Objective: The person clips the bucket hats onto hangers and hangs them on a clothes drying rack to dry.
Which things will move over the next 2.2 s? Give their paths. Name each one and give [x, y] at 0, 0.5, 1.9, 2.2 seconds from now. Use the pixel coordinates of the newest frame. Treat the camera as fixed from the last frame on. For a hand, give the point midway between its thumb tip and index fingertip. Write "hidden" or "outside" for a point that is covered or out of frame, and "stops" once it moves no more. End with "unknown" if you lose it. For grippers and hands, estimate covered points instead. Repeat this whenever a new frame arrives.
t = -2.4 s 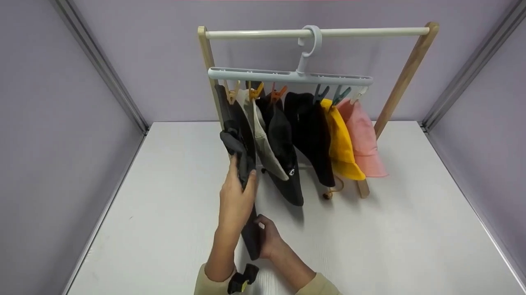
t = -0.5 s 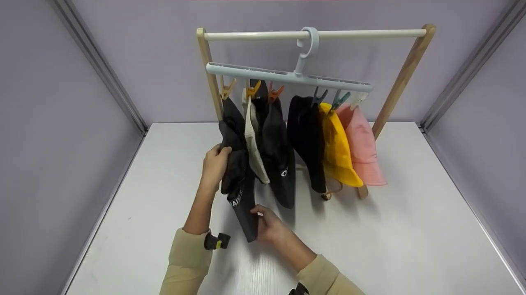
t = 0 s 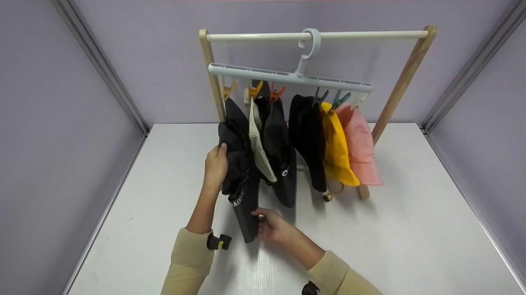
right hand: [250, 216] [255, 208] [228, 85] unknown

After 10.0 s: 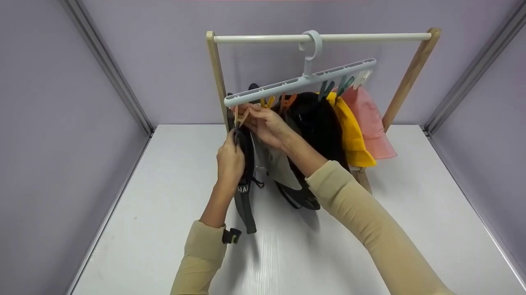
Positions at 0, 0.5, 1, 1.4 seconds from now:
right hand: [242, 106] [252, 114] [332, 107] unknown

